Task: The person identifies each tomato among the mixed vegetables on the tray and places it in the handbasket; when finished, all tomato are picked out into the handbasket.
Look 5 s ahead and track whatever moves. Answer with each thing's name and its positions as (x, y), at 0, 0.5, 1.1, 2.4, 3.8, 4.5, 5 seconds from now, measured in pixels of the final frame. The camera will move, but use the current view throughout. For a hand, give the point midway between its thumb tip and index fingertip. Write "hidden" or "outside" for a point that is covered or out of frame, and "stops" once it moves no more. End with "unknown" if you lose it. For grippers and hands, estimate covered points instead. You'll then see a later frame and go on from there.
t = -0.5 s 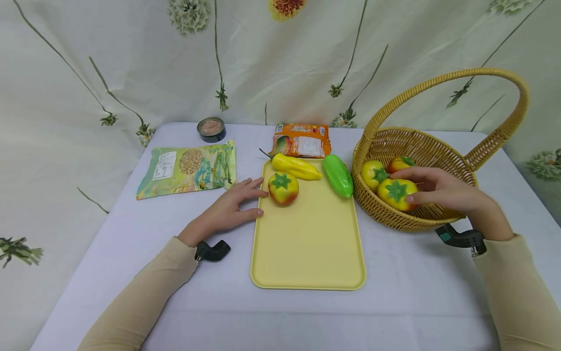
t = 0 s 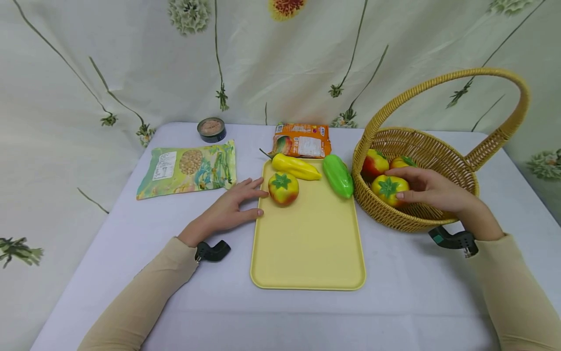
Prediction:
yellow-red tomato: (390, 190) (386, 191) (383, 185) (379, 183) stops
right hand: (378, 186) (375, 189) (375, 184) (374, 184) (389, 180) (383, 182) (350, 185)

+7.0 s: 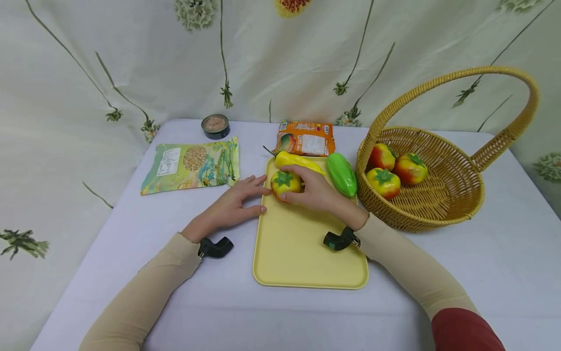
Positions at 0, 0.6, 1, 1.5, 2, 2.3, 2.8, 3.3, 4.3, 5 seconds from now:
yellow-red tomato: (287, 184) (294, 189) (290, 189) (290, 187) (291, 187) (293, 187) (293, 187) (297, 181) (378, 181) (415, 182)
right hand: (269, 182) (280, 188) (274, 188) (270, 187) (272, 185) (273, 185) (273, 184) (276, 178) (355, 177) (394, 176)

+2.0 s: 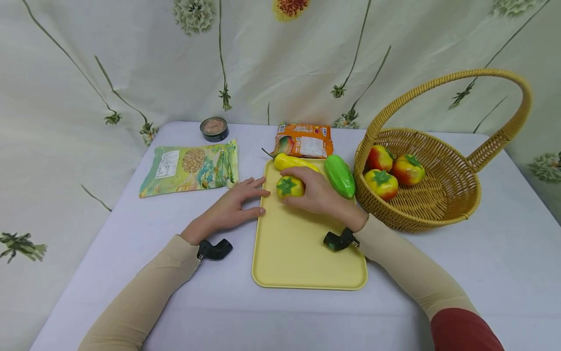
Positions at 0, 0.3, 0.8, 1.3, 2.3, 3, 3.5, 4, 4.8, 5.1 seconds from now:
yellow-red tomato: (290, 188) (291, 189) (292, 188) (295, 182) (376, 182) (412, 182) (419, 181) (420, 182) (416, 186) (415, 186)
right hand: (271, 186) (271, 186) (271, 186) (275, 179) (353, 178) (391, 177) (399, 175) (400, 175) (397, 182) (396, 182)

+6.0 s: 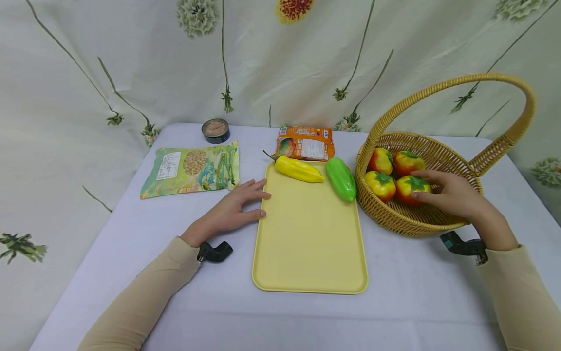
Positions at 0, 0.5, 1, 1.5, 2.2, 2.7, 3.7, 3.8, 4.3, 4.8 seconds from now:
right hand: (400, 186) (401, 187) (401, 186) (400, 184) (399, 183) (398, 182) (400, 179) (400, 178) (408, 174) (411, 172)

